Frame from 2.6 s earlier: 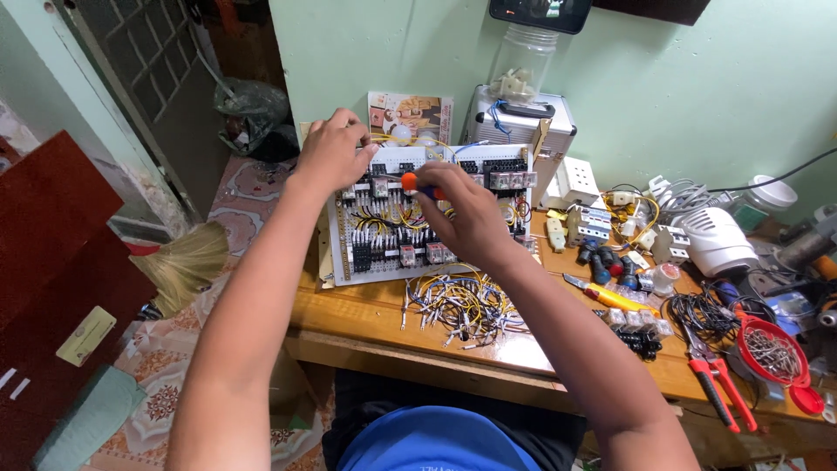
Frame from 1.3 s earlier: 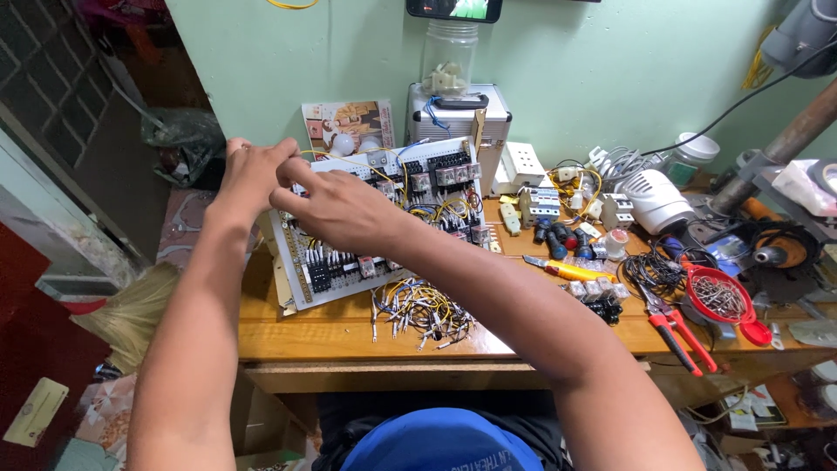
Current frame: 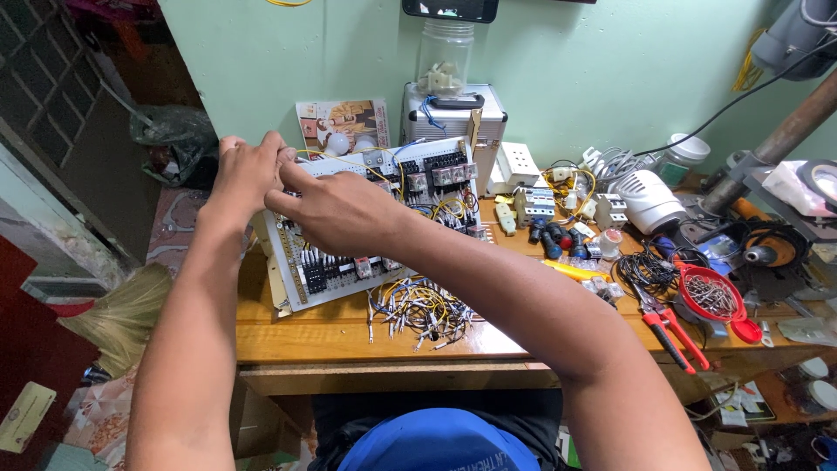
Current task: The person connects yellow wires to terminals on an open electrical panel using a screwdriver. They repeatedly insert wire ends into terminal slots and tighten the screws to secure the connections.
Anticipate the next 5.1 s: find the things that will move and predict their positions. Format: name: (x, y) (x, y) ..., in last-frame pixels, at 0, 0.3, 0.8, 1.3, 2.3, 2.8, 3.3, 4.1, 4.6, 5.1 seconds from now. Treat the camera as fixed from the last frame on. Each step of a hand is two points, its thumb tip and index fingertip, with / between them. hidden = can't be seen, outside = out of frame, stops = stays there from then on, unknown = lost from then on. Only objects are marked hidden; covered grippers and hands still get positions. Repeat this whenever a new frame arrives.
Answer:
left hand: (289, 154)/(278, 156) (298, 150)/(278, 158) (298, 151)/(278, 160) (297, 151)/(278, 162) (299, 152)/(279, 162) (298, 152)/(278, 162) (300, 152)/(282, 160) (302, 151)/(282, 161) (301, 150)/(281, 164) (307, 156)/(282, 165)
right hand: (313, 213)/(272, 195) (299, 203)/(279, 176) (313, 195)/(274, 170) (305, 198)/(280, 175) (317, 191)/(283, 172) (314, 189)/(295, 180) (300, 210)/(300, 193) (297, 214)/(280, 208) (279, 216)/(272, 209) (288, 206)/(268, 206)

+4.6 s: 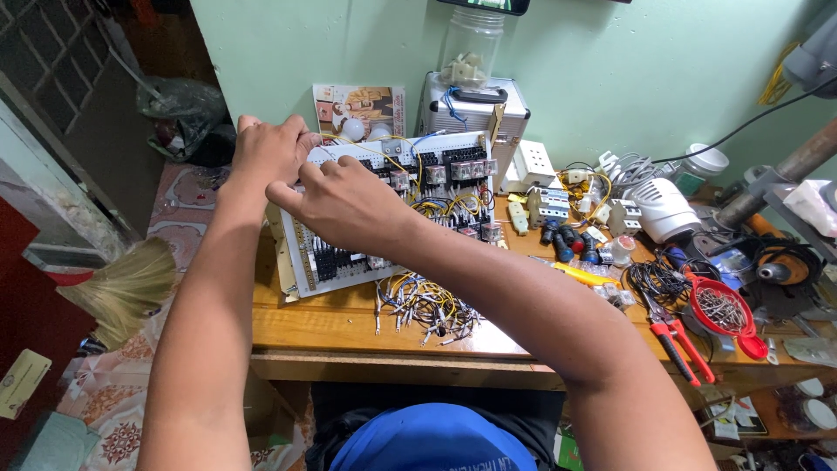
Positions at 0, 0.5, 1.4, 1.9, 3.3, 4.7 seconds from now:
right hand: (299, 199)/(292, 192) (309, 189)/(288, 188) (280, 201)/(299, 192) (297, 192)/(279, 187) (290, 193)/(283, 184) (292, 204)/(284, 196)

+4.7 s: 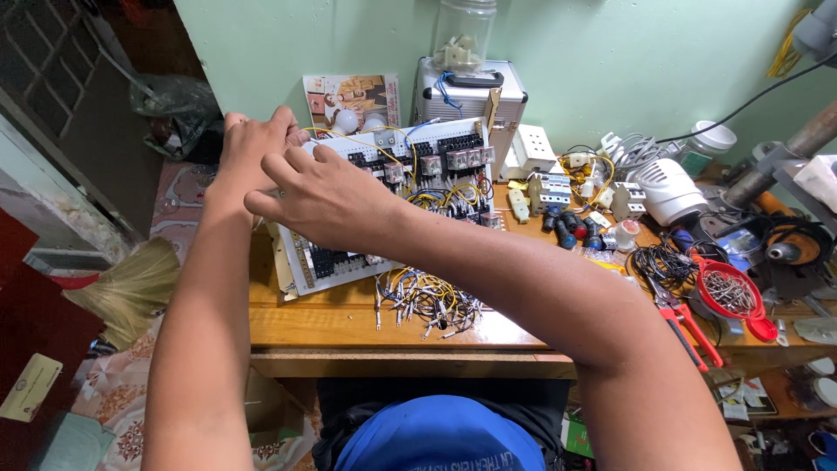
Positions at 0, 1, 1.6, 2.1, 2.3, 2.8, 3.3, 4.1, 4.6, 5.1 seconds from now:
orange and blue screwdriver: hidden hidden hidden hidden hidden hidden (298, 183) (301, 184) (303, 185) (305, 164)
right hand: (279, 203)/(270, 195) (282, 205)/(275, 195) (305, 195)/(282, 184) (305, 190)/(269, 178) (308, 206)/(274, 179) (307, 199)/(270, 175) (306, 191)/(282, 179) (316, 186)/(295, 160) (304, 206)/(294, 191) (295, 201)/(300, 188)

